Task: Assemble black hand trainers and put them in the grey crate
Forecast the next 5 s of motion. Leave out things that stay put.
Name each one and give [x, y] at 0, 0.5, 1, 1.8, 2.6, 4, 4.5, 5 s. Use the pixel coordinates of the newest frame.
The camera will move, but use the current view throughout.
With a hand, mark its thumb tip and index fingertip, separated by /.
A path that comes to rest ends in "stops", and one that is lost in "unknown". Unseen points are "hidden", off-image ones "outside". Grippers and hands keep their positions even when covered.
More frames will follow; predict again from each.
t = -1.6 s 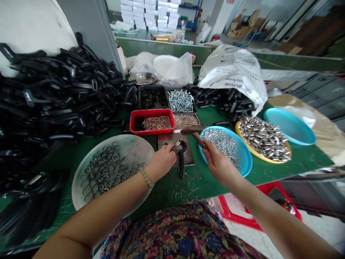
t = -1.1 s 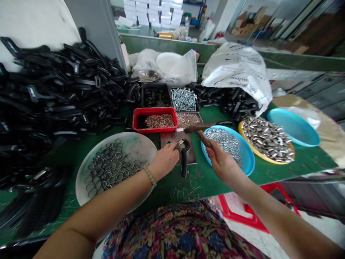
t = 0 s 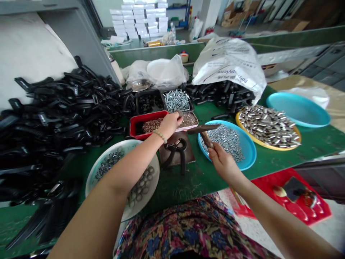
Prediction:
wooden-handled hammer: [208, 142] [206, 144] [198, 150] [232, 140] [242, 152] stops
black hand trainer: [177, 150] [181, 150] [179, 151] [176, 150] [182, 151] [36, 207] hidden hidden
left hand: [182, 120]/[180, 122] [179, 148]/[178, 148] [176, 160]/[173, 152] [137, 126]/[138, 128] [167, 147]/[167, 145] [32, 213]/[30, 221] [127, 120]/[125, 120] [154, 105]/[155, 104]
right hand: [209, 149]/[206, 147] [207, 151]/[204, 148] [202, 158]/[197, 149] [232, 143]/[235, 136] [196, 151]/[195, 158] [182, 104]/[181, 106] [174, 97]/[176, 94] [191, 137]/[193, 134]

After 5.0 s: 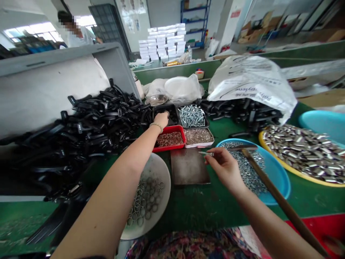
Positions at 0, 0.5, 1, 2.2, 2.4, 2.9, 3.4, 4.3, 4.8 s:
silver adjusting screw: [206, 153] [193, 169] [192, 185] [179, 192] [192, 182] [210, 181] [230, 181] [202, 174] [198, 171]
black adjusting knob: hidden [185, 166] [189, 189] [185, 204] [200, 193] [277, 186] [238, 194] [209, 182] [205, 179]
small silver nut: hidden hidden hidden hidden hidden hidden [227, 176] [200, 171] [197, 169]
left hand: [169, 120]/[170, 119] [185, 167]/[185, 162] [188, 189]/[190, 183] [168, 180]/[168, 180] [194, 186]/[188, 174] [247, 170]/[248, 174] [228, 177]/[227, 173] [166, 161]/[172, 162] unknown
right hand: [206, 157]/[209, 154] [193, 172]/[195, 169] [194, 177]/[194, 181] [192, 207]/[183, 204] [204, 200]/[193, 190] [281, 191]/[280, 184] [243, 197]/[235, 189] [213, 186]/[210, 180] [206, 181]/[204, 175]

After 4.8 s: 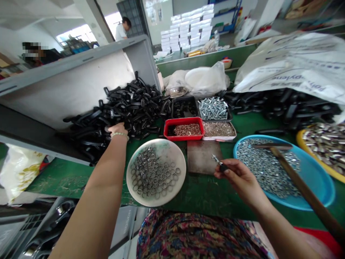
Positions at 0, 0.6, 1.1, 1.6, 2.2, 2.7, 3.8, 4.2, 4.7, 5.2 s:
silver adjusting screw: [216, 159] [216, 164] [220, 172] [216, 168] [215, 178] [217, 174] [217, 176] [220, 184] [221, 190] [222, 194]
black adjusting knob: [223, 168] [222, 171] [225, 181] [221, 177] [221, 189] [226, 183] [225, 184] [228, 193] [232, 198] [236, 203]
small silver nut: [215, 157] [215, 161] [219, 170] [216, 168] hidden hidden hidden hidden hidden hidden
black slotted trainer handle: hidden [188, 160] [198, 172] [202, 165] [207, 171] [207, 174] [206, 177] [210, 177] [209, 182] [212, 187]
right hand: [224, 169]/[223, 164] [231, 181]/[216, 171] [233, 189]/[220, 181] [227, 184]/[217, 175] [226, 193]/[218, 189] [232, 186]/[223, 177] [229, 186]/[218, 169] [231, 194]/[219, 173] [237, 198]/[229, 183] [238, 199]/[232, 188]

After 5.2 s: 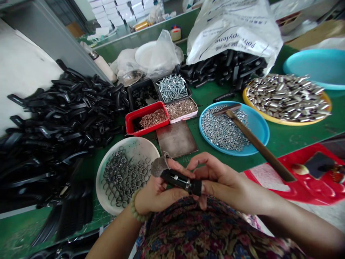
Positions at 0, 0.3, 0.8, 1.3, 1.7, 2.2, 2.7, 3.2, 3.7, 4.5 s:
wooden-handled hammer: [252, 139] [252, 139] [252, 139] [252, 139] [252, 139] [228, 117] [183, 135] [259, 134] stops
silver adjusting screw: [184, 183] [183, 171] hidden hidden hidden hidden hidden hidden hidden hidden
black adjusting knob: [196, 188] [191, 177] hidden hidden hidden hidden hidden hidden hidden hidden
black slotted trainer handle: [174, 179] [175, 171] [177, 140] [176, 142] [176, 142] [176, 141] [177, 142] [169, 139] [173, 139] [169, 143]
silver coil spring: hidden hidden hidden hidden hidden hidden hidden hidden [251, 102] [176, 138]
left hand: [184, 197]/[187, 176] [191, 188]/[186, 162] [180, 149]/[180, 135] [177, 149]/[174, 134] [176, 149]/[173, 135] [177, 149]/[172, 143] [177, 149]/[172, 138] [167, 131]/[175, 130] [179, 135]/[168, 124] [181, 144]/[169, 127]
right hand: [197, 184]/[191, 173] [193, 178]/[192, 166] [155, 117]/[155, 118] [171, 124]/[170, 124] [178, 134]/[172, 131] [223, 121]/[228, 114] [188, 138]/[185, 132] [245, 114]/[243, 111] [247, 105]/[249, 101] [177, 134]/[181, 136]

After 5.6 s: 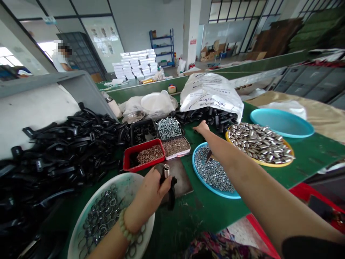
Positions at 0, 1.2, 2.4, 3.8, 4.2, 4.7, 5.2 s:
wooden-handled hammer: [210, 155] [210, 155] [210, 155] [210, 155] [208, 166] [176, 177] [223, 169]
black slotted trainer handle: [170, 189] [163, 194] [174, 175] [175, 182] stops
silver coil spring: [167, 170] [171, 183] hidden [180, 176] [180, 176] [180, 175] [183, 173]
black curved trainer handle: hidden [203, 217] [162, 177] [174, 170] stops
left hand: [169, 177]/[167, 180] [171, 194]/[166, 198] [173, 188]/[175, 188] [169, 174]/[170, 172] [172, 184]/[170, 182] [169, 188]/[167, 172] [171, 185]/[172, 186]

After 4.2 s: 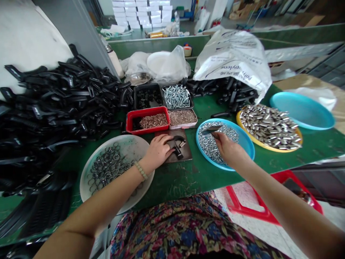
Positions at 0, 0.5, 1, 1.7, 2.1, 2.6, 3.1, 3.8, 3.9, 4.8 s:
wooden-handled hammer: [218, 137] [184, 142] [231, 143] [240, 151] [240, 151] [240, 151] [240, 151] [223, 140] [207, 142] [191, 139]
black slotted trainer handle: [177, 148] [175, 147] [177, 147] [166, 149] [166, 149] [169, 147] [170, 146] [171, 147] [170, 147] [167, 145]
silver coil spring: [182, 144] [182, 144] [186, 142] [174, 139] [174, 139] [174, 139] [175, 140] [174, 140] stops
black curved trainer handle: [177, 138] [175, 139] [178, 139] [178, 156] stops
left hand: [174, 150]/[172, 147] [171, 153]/[170, 139] [173, 150]/[174, 151] [178, 114]/[176, 115] [179, 109]/[178, 112] [171, 143]/[170, 142] [172, 146]/[171, 146] [171, 155]/[171, 152] [171, 154]/[171, 153] [166, 146]/[163, 144]
right hand: [215, 140]/[213, 135] [188, 145]/[185, 138] [218, 137]/[219, 130] [182, 119]/[182, 119] [178, 135]/[177, 136] [179, 138]/[179, 139] [188, 135]/[184, 130] [224, 146]/[223, 140] [212, 148]/[209, 139] [195, 148]/[190, 136]

